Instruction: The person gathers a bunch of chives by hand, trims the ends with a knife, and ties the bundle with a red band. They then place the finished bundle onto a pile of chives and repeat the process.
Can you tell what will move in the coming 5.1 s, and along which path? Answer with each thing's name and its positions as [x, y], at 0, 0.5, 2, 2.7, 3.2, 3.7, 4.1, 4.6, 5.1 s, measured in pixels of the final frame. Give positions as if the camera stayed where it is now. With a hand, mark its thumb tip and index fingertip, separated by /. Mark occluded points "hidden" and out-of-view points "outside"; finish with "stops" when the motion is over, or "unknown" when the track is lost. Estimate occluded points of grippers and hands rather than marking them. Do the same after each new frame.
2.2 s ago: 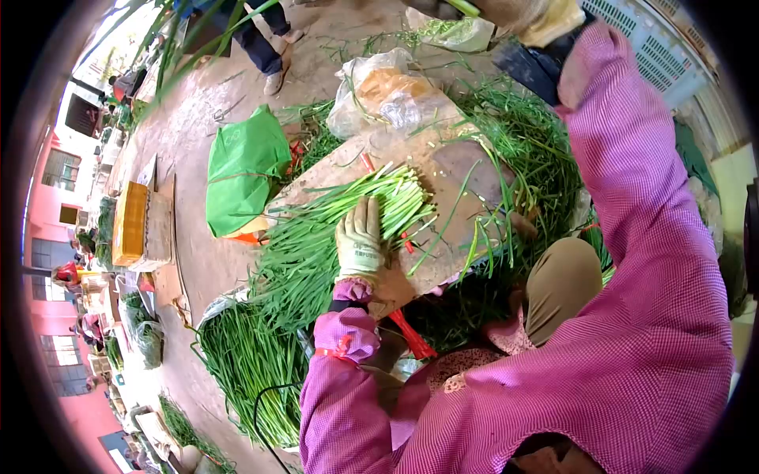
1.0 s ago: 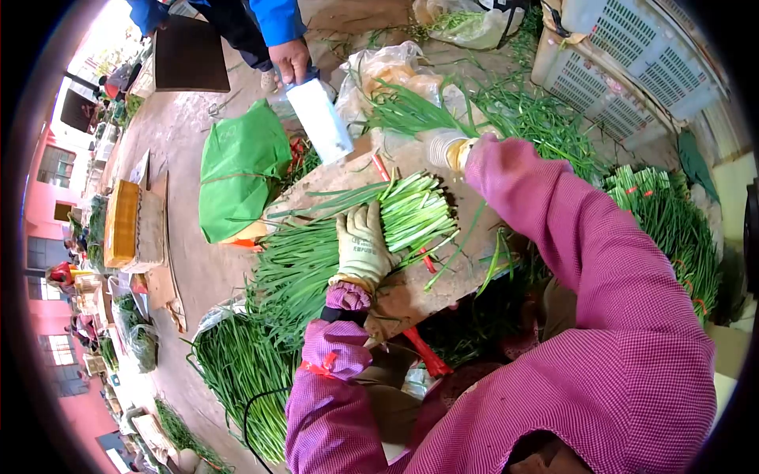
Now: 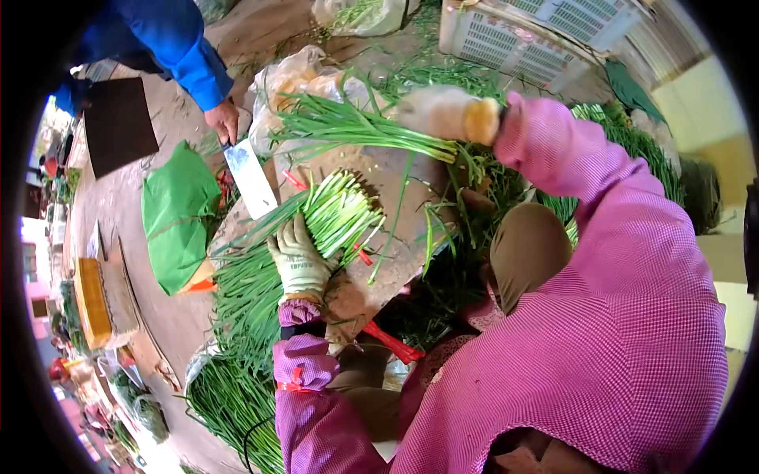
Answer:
large bunch of chives: [291, 246] [255, 314] [263, 421] [284, 303] [278, 284] [309, 282] [312, 267] [290, 257] [279, 258]
left hand: [337, 250]/[297, 211] [332, 259]/[277, 214] [263, 431]/[234, 426] [363, 310]/[303, 269] [330, 282]/[306, 255] [362, 332]/[308, 272] [343, 312]/[289, 264] [329, 286]/[293, 241] [328, 287]/[289, 241]
right hand: [406, 123]/[410, 120] [478, 207]/[480, 195] unknown

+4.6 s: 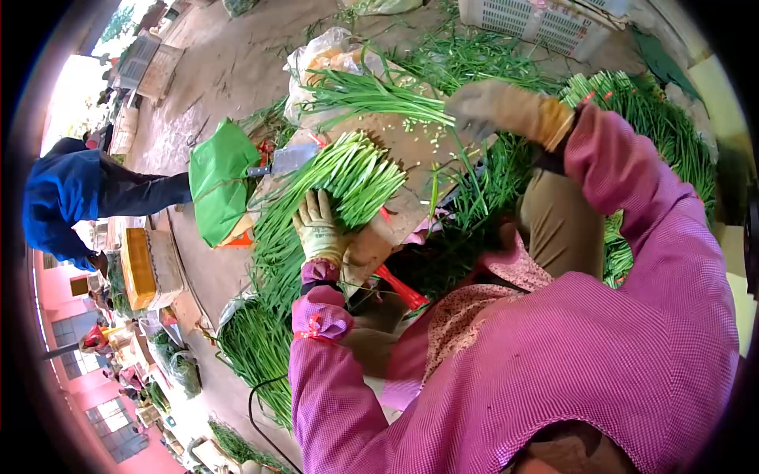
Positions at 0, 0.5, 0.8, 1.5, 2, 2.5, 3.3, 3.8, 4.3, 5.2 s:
large bunch of chives: [314, 196] [305, 196] [303, 195] [298, 198] [296, 208] [295, 209] [295, 210] [292, 212] [302, 213] [303, 212]
right hand: [457, 109]/[448, 107] [362, 180]/[363, 177] [361, 186]/[363, 179] [326, 187]/[345, 184] [349, 168]/[354, 170] [330, 177]/[333, 172] [331, 168]/[335, 172] [330, 183]/[332, 177] [336, 145]/[340, 152] [334, 156]/[340, 165]

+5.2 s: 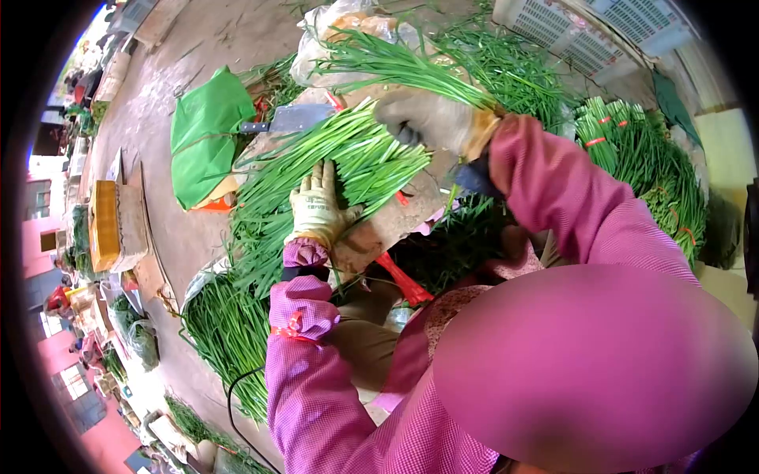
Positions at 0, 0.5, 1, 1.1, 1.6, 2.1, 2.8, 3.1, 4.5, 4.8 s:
large bunch of chives: [314, 178] [329, 177] [369, 162] [356, 171] [332, 168] [327, 167] [315, 170] [308, 171] [313, 178] [316, 177]
left hand: [357, 208]/[326, 157] [351, 209]/[327, 156] [358, 204]/[337, 157] [358, 205]/[336, 155] [354, 196]/[335, 152] [376, 205]/[345, 148] [368, 186]/[333, 136] [361, 187]/[314, 131] [365, 182]/[337, 128] [370, 185]/[337, 132]
right hand: [379, 115]/[382, 127] [432, 179]/[439, 174] [652, 191]/[653, 176] [670, 222]/[672, 210] [481, 202]/[476, 199] [392, 164]/[393, 178] [339, 91]/[355, 89] [327, 114]/[333, 109] [388, 191]/[386, 185] [369, 176]/[374, 176]

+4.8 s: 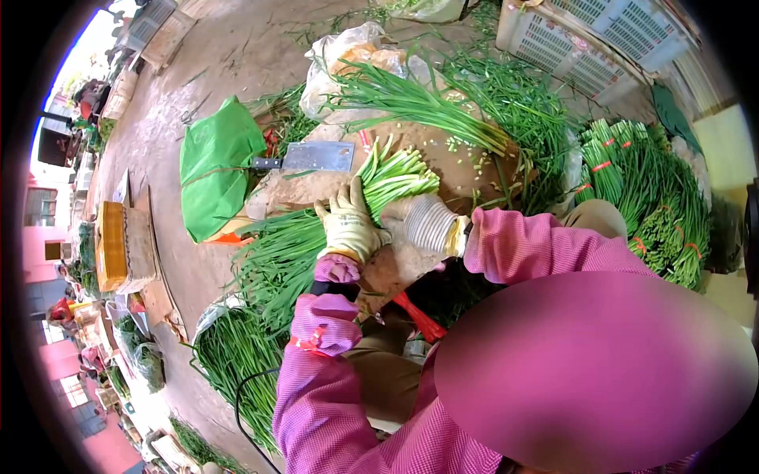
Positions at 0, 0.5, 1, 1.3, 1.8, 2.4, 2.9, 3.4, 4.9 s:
large bunch of chives: [332, 222] [341, 226] [337, 228] [337, 224] [336, 221] [336, 220] [337, 219] [330, 253] [328, 244]
red band: [364, 140] [355, 140] [359, 144] [376, 222] [376, 222] [376, 222] hidden hidden [392, 222]
left hand: [387, 228]/[352, 173] [402, 227]/[358, 180] [396, 227]/[357, 176] [394, 228]/[356, 176] [399, 228]/[357, 175] [393, 223]/[355, 163] [400, 228]/[367, 179] [400, 247]/[369, 212] [406, 229]/[378, 196]
right hand: [387, 222]/[391, 220] [358, 142]/[368, 143] [380, 155]/[376, 150] [392, 138]/[395, 134] [344, 138]/[358, 137] [384, 163]/[378, 162] [346, 158]/[324, 142] [375, 202]/[376, 200] [373, 199]/[380, 194]

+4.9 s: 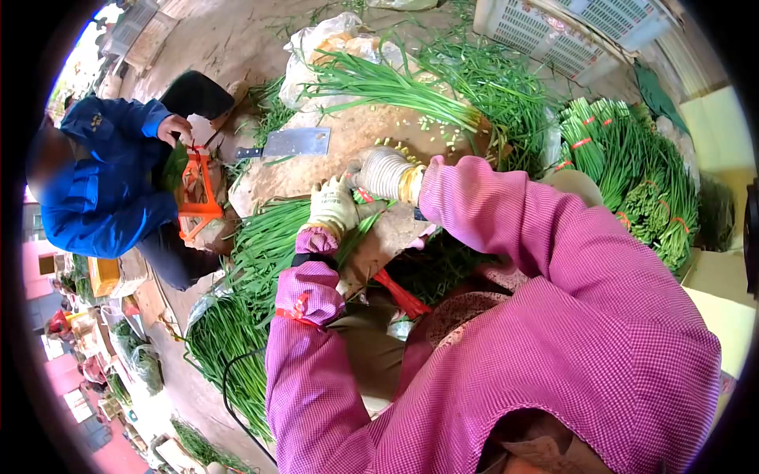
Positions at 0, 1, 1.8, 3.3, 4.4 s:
red band: [364, 196] [363, 203] [368, 199] [363, 193] [353, 176]
left hand: [381, 205]/[354, 175] [382, 211]/[349, 177] [363, 191]/[358, 187] [349, 169]/[347, 174] [353, 170]/[353, 174]
right hand: [347, 176]/[354, 173] [350, 183]/[357, 179] [358, 177]/[354, 169] [353, 174]/[356, 167] [366, 219]/[369, 208]

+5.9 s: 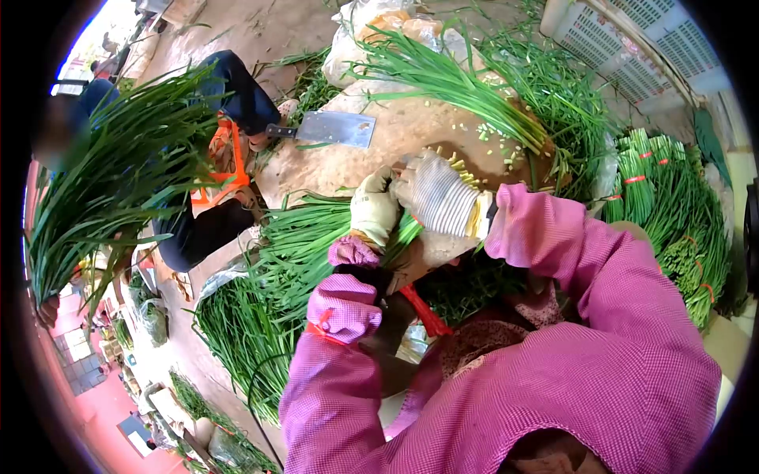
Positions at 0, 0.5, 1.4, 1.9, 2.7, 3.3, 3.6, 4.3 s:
large bunch of chives: [338, 228] [329, 224] [351, 244] [343, 246] [350, 245] [362, 241] [367, 237] [354, 246]
left hand: [397, 177]/[395, 178] [393, 172]/[390, 164] [435, 166]/[432, 159] [442, 173]/[440, 167] [420, 200]/[419, 188] [438, 185]/[431, 178] [446, 177]/[440, 169] [418, 203]/[420, 192]
right hand: [408, 195]/[409, 188] [405, 203]/[407, 200] [396, 216]/[386, 198] [389, 214]/[380, 198] [428, 148]/[430, 143] [416, 166]/[399, 171] [422, 168]/[413, 171] [419, 178]/[413, 176]

